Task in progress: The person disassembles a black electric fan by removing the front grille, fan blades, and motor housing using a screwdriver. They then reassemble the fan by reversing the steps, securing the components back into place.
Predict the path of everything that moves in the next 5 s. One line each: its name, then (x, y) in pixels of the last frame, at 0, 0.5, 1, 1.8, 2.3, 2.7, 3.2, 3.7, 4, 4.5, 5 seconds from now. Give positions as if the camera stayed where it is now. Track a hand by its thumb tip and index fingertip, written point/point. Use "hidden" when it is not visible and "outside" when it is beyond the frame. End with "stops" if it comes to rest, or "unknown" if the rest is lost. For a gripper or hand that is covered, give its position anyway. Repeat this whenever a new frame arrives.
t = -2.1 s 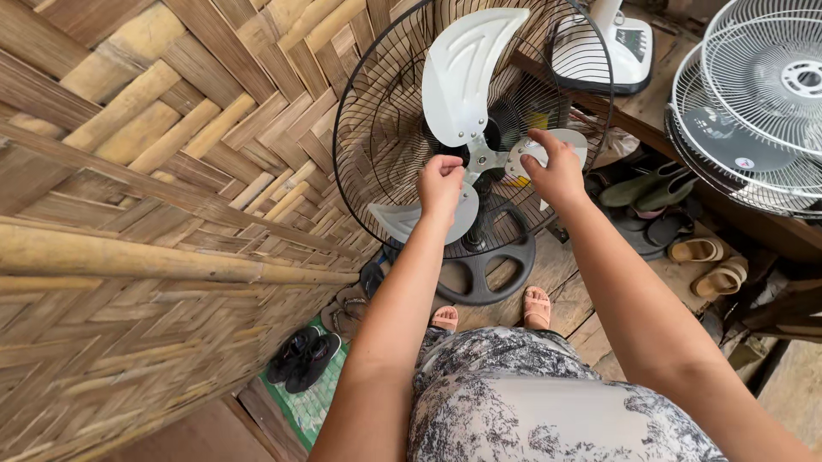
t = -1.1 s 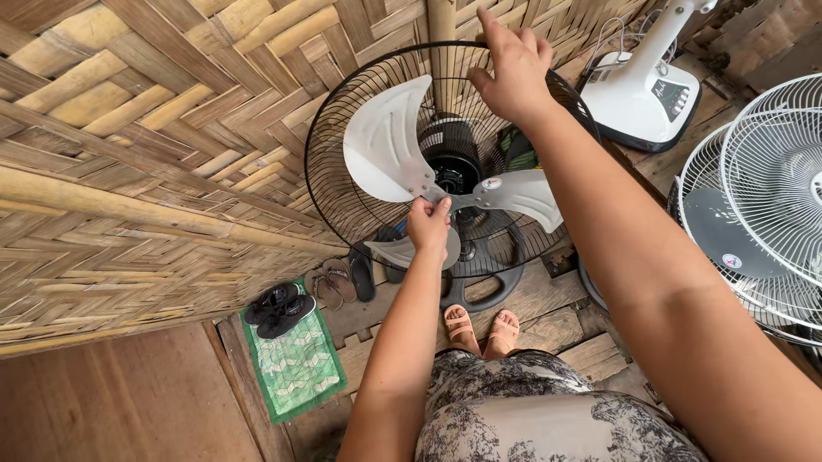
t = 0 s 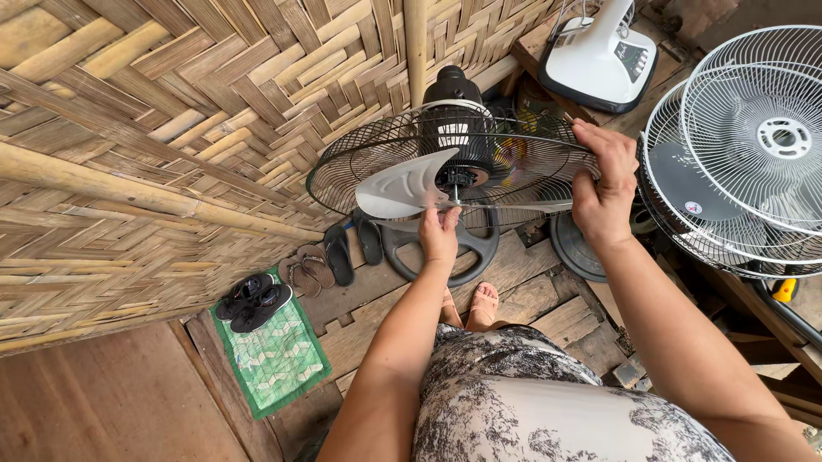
black pedestal fan with rear grille: (456, 144) (467, 143) (451, 139) (451, 139) (451, 139) (451, 139) (434, 143) (429, 135) (432, 142) (439, 139) (434, 128)
silver three-blade fan propeller: (450, 203) (460, 207) (451, 198) (451, 198) (451, 198) (451, 198) (436, 198) (441, 194) (435, 194) (441, 192) (447, 191)
yellow and black screwdriver: (783, 290) (783, 290) (783, 290) (777, 307) outside (672, 111) (463, 57) (469, 72) (472, 69) (478, 69) (497, 69)
left hand: (458, 206)/(448, 211) (463, 208)/(441, 191) (565, 256)/(562, 260) (732, 282)/(734, 277) (687, 249)/(685, 248) (533, 222)/(537, 224) (436, 191)/(414, 200) (464, 192)/(431, 188) (460, 203)/(433, 182) (437, 193)/(441, 192) (438, 196)/(436, 189)
right hand: (584, 173)/(574, 132) (602, 175)/(607, 145) (691, 219)/(699, 192) (762, 312)/(772, 299) outside (660, 124)/(677, 96) (471, 84)/(452, 57) (453, 93)/(457, 69) (456, 89)/(460, 66) (463, 88)/(468, 64) (471, 95)/(483, 67)

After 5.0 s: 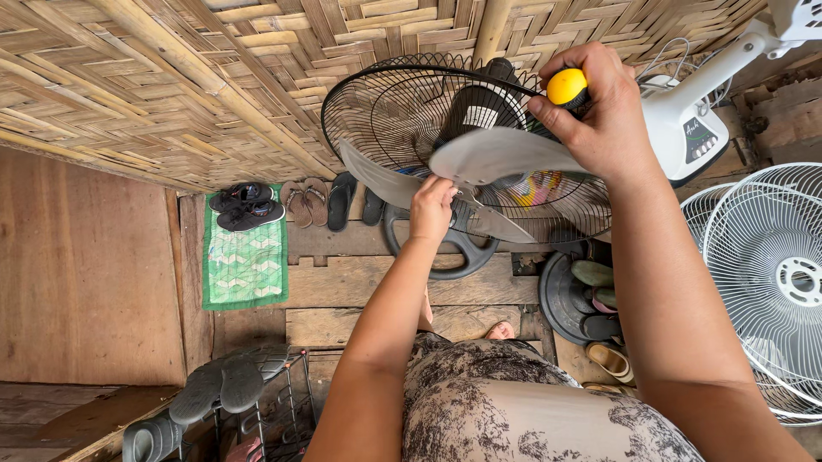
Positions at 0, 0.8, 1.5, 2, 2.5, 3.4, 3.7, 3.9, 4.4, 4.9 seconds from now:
yellow and black screwdriver: (568, 92) (604, 99) (755, 124) (775, 100) (740, 80) (534, 154) (544, 155) (545, 154) (552, 151) (560, 147)
left hand: (451, 191)/(452, 183) (471, 179)/(457, 168) (442, 165)/(456, 173) stops
right hand: (530, 106)/(555, 83) (548, 101)/(581, 72) (773, 93)/outside (771, 101)/(820, 73) (741, 107)/(779, 85) (542, 146)/(561, 122) (548, 148)/(567, 124) (545, 148)/(566, 125) (543, 144)/(564, 122) (542, 138)/(562, 116)

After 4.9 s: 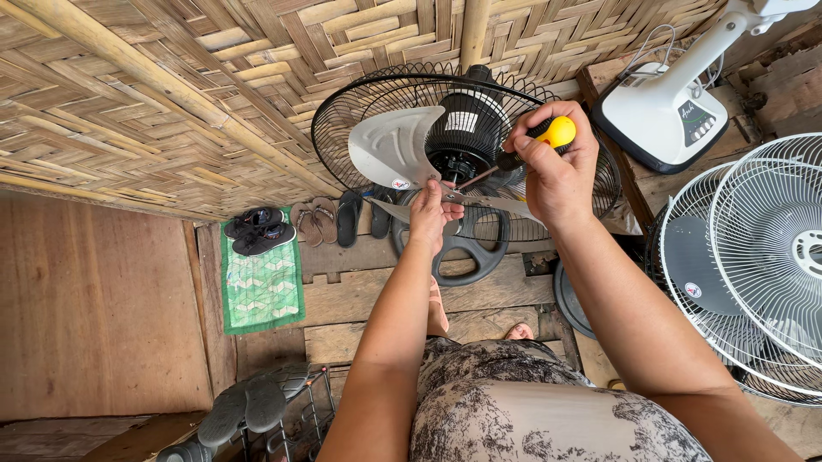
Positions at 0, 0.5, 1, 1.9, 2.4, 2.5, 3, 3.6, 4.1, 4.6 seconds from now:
right hand: (520, 142)/(536, 120) (518, 136)/(535, 116) (517, 141)/(530, 122) (532, 137)/(541, 124) (548, 137)/(562, 121) (548, 138)/(561, 121) (551, 140)/(562, 123) (539, 139)/(571, 114) (529, 143)/(562, 118) (534, 155)/(553, 129)

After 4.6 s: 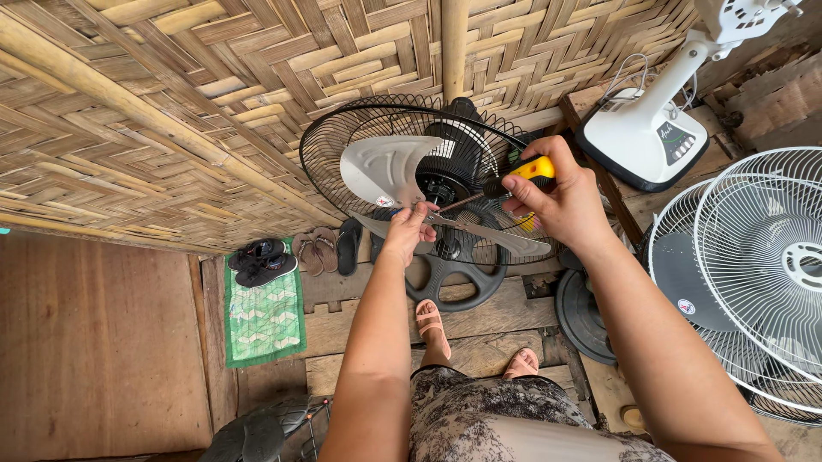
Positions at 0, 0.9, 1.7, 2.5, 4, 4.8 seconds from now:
silver three-blade fan propeller: (429, 216) (427, 213) (427, 212) (427, 212) (428, 235) (384, 242)
yellow and black screwdriver: (498, 185) (496, 183) (499, 174) (500, 177) (574, 140) (544, 147)
left hand: (422, 202)/(435, 212) (419, 200)/(433, 210) (418, 198)/(434, 208) (418, 200)/(434, 209) (421, 213)/(436, 224) (395, 216)/(413, 221)
right hand: (508, 184)/(525, 160) (511, 187)/(533, 147) (519, 176)/(534, 135) (521, 173)/(535, 139) (611, 125)/(652, 106) (558, 136)/(587, 86)

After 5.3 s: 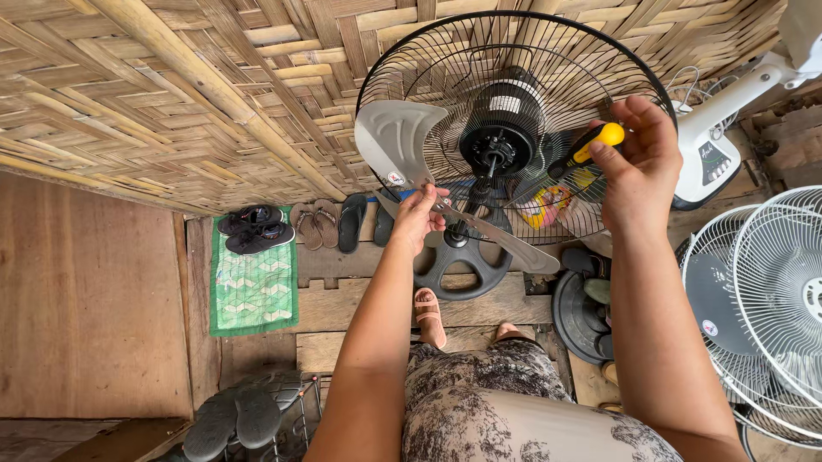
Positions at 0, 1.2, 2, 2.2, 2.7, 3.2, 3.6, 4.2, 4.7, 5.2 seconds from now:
black pedestal fan with rear grille: (501, 128) (501, 128) (501, 128) (501, 128) (501, 128) (501, 128) (501, 128) (498, 40) (486, 20) (492, 11)
silver three-blade fan propeller: (437, 205) (311, 313) outside outside outside outside outside hidden hidden hidden
yellow and black screwdriver: (582, 151) (353, 237) (297, 367) (292, 370) (293, 373) (329, 249) (485, 130) (627, 27) (587, 101) (590, 106)
black plastic grille lock nut: (496, 153) (496, 153) (496, 153) (496, 153) (496, 153) (496, 153) (496, 153) (492, 58) (486, 49) (489, 49)
left hand: (430, 184)/(445, 195) (332, 260)/(339, 269) outside outside outside (353, 249)/(355, 243) (468, 153)/(469, 151) (486, 78)/(467, 99) (488, 80)/(475, 107) (484, 80)/(473, 105)
right hand: (595, 144)/(628, 102) (356, 234)/(342, 229) (300, 358)/(292, 366) (294, 361)/(285, 369) (297, 363)/(282, 371) (339, 245)/(316, 234) (482, 137)/(485, 115) (608, 24)/(623, 9) outside outside

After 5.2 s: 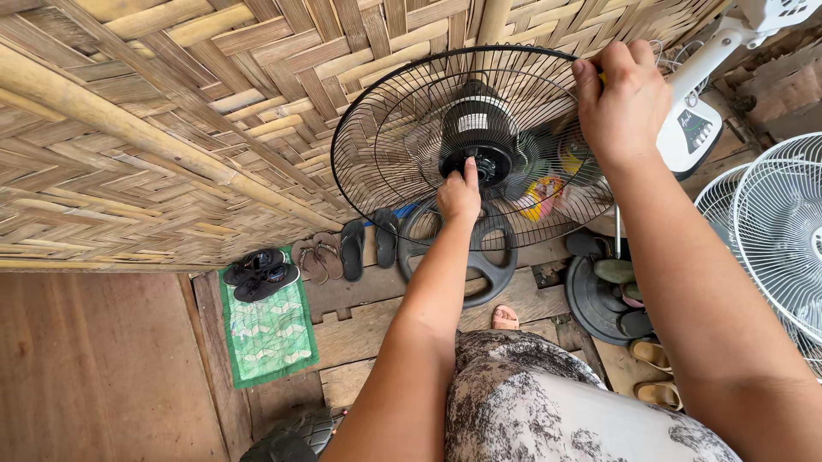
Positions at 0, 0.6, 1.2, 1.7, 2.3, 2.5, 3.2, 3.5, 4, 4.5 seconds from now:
black pedestal fan with rear grille: (478, 139) (485, 139) (483, 142) (491, 141) stops
yellow and black screwdriver: (618, 218) (629, 219) (638, 219) (648, 239) (643, 234) (644, 239) (646, 248) (645, 249) (645, 251) (649, 256)
left hand: (472, 160)/(464, 181) (463, 167)/(470, 185) (466, 169)/(456, 186) (492, 165)/(461, 180) (493, 165)/(453, 169) (467, 163)/(466, 181) (467, 168)/(472, 183) (501, 172)/(467, 167) (465, 174)/(457, 184) (478, 165)/(460, 175)
right hand: (586, 66)/(598, 72) (580, 69)/(599, 77) (600, 74)/(614, 77) stops

